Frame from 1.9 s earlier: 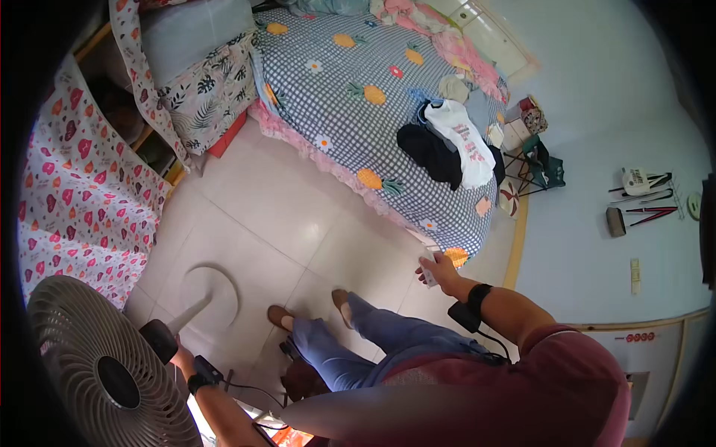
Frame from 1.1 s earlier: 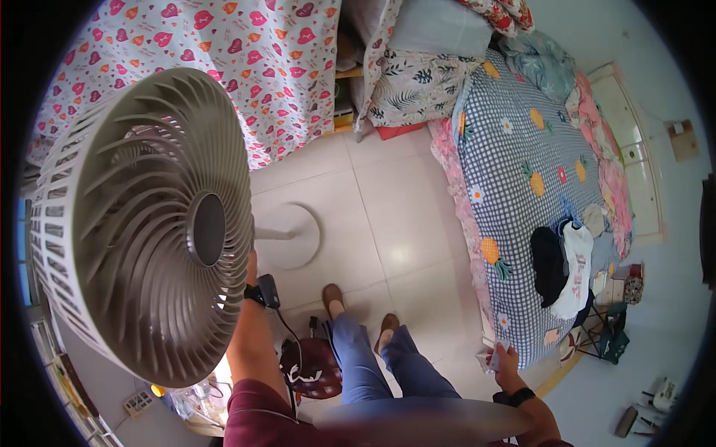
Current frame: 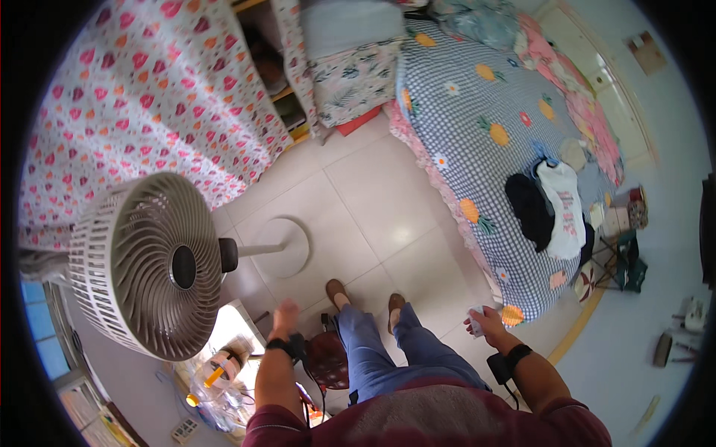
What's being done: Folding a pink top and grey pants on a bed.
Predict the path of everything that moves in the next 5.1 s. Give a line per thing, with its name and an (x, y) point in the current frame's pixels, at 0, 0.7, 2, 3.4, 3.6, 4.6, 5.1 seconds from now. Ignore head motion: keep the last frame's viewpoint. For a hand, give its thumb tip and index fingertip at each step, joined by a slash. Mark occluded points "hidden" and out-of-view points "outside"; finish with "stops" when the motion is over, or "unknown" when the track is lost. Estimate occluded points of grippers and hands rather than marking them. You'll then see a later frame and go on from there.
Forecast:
small white remote control: (477, 323) (484, 353) (561, 363) (613, 300) (613, 287) (604, 184) (604, 184)
left hand: (297, 313)/(293, 309) (489, 336)/(483, 335) (578, 353)/(571, 356) (586, 304)/(582, 305) (590, 300)/(582, 299) (624, 268)/(620, 271) (609, 289)/(605, 288)
right hand: (476, 308)/(474, 311) (494, 366)/(500, 347) (575, 376)/(569, 370) (619, 304)/(617, 304) (620, 291)/(618, 291) (613, 213)/(610, 212) (616, 252)/(615, 251)

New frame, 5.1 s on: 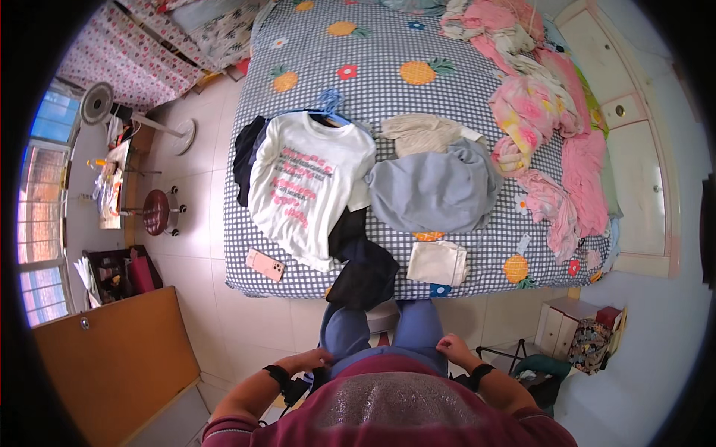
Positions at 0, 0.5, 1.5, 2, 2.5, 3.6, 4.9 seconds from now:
pink patterned camisole top: (553, 208) (553, 208) (553, 208) (553, 208) (553, 208) (550, 199) (446, 345)
left hand: (331, 368)/(335, 363) (318, 380)/(328, 377) (335, 309)/(337, 303) (348, 315)/(348, 309) (390, 287)/(399, 278) (393, 265)/(397, 253) (395, 312)/(408, 304)
right hand: (437, 350)/(441, 349) (429, 385)/(427, 387) (451, 324)/(453, 325) (456, 316)/(453, 315) (507, 272)/(508, 267) (560, 208)/(557, 204) (562, 322)/(571, 323)

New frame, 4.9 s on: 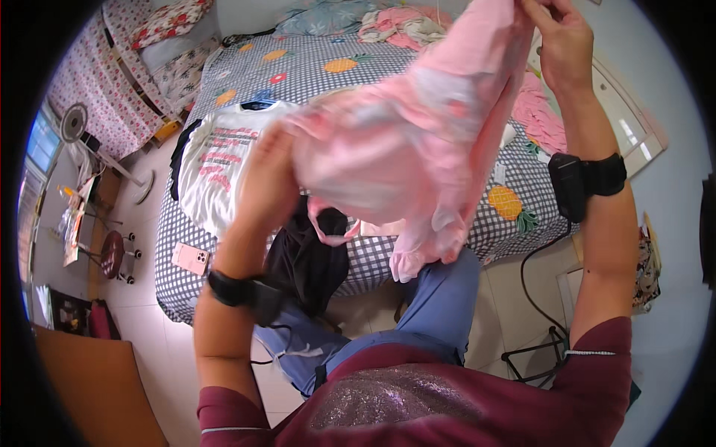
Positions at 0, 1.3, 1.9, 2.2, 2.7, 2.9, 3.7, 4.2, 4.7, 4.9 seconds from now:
pink patterned camisole top: (408, 151) (320, 246) (300, 233) (275, 216) (261, 239) (259, 238) (155, 218) (208, 249) (225, 297) (219, 290)
left hand: (294, 131)/(315, 120) (324, 218)/(324, 205) (236, 212)/(273, 199) (179, 216)/(205, 189) (183, 204)/(237, 178) (181, 210)/(232, 185) (60, 293)/(63, 254) (85, 299)/(86, 297) (235, 229)/(225, 182) (231, 204)/(235, 203)
right hand: outside (263, 161)/(261, 149) (339, 184)/(343, 183) (366, 125)/(365, 123) (288, 183)/(264, 198) (287, 214)/(277, 228) (433, 41)/(414, 35) (386, 25)/(375, 23) (212, 209)/(193, 168) (237, 232)/(213, 178)

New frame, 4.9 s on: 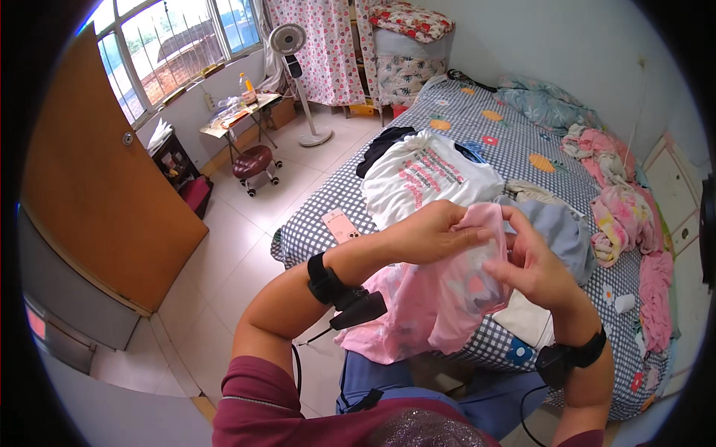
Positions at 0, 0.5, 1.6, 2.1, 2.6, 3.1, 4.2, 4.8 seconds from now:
pink patterned camisole top: (431, 291) (425, 281) (429, 275) (436, 239) (442, 274) (432, 289) (427, 290) (427, 242)
left hand: (488, 242)/(477, 240) (386, 166)/(401, 172) (444, 159)/(470, 191) (351, 85)/(327, 33) (395, 121)/(364, 63) (418, 138)/(430, 127) (417, 252)/(421, 239) (342, 171)/(331, 169)
right hand: (490, 267)/(487, 214) (514, 299)/(516, 286) (469, 251)/(465, 217) (529, 197)/(527, 181) (573, 140)/(559, 131) (521, 182)/(520, 187) (475, 300)/(483, 298) (530, 218)/(536, 225)

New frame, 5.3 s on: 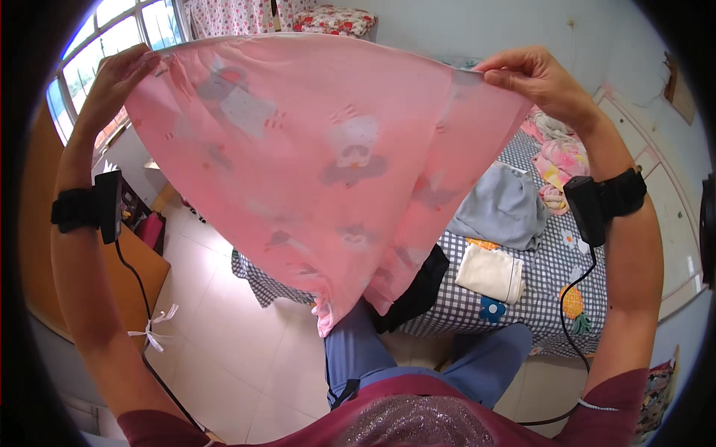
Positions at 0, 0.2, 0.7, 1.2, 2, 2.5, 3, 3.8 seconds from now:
pink patterned camisole top: (330, 162) (321, 161) (310, 166) (424, 239) (402, 227) (373, 223) (381, 266) (404, 274)
left hand: (154, 72)/(152, 58) (139, 31)/(151, 29) (162, 40)/(169, 51) (401, 375)/(472, 333) (325, 263)/(342, 243) (212, 145)/(218, 139) (332, 149)/(333, 135) (332, 269)/(333, 263)
right hand: (491, 75)/(478, 72) (490, 69)/(480, 79) (484, 38)/(481, 45) (459, 33)/(448, 33) (539, 53)/(525, 50) (530, 91)/(520, 89) (507, 160)/(501, 163) (506, 222)/(502, 218)

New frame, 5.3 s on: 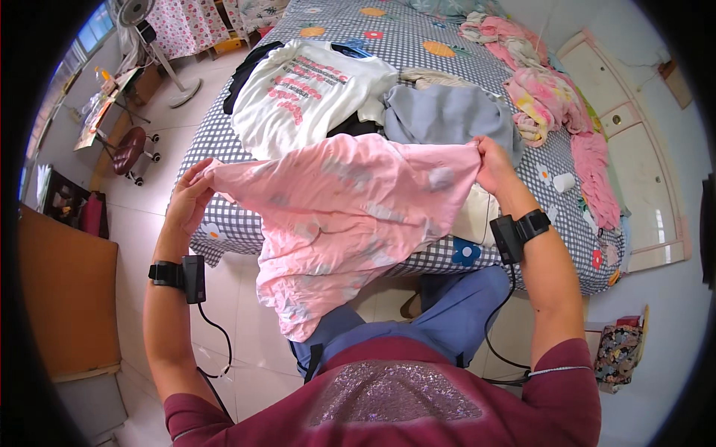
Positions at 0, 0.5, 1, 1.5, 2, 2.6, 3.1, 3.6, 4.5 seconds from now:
pink patterned camisole top: (341, 218) (329, 251) (315, 40) (509, 90) (470, 113) (473, 103) (444, 164) (531, 246) (458, 100)
left hand: (210, 175)/(215, 166) (193, 206)/(195, 206) unknown
right hand: (476, 141)/(472, 138) (483, 208)/(483, 206) unknown

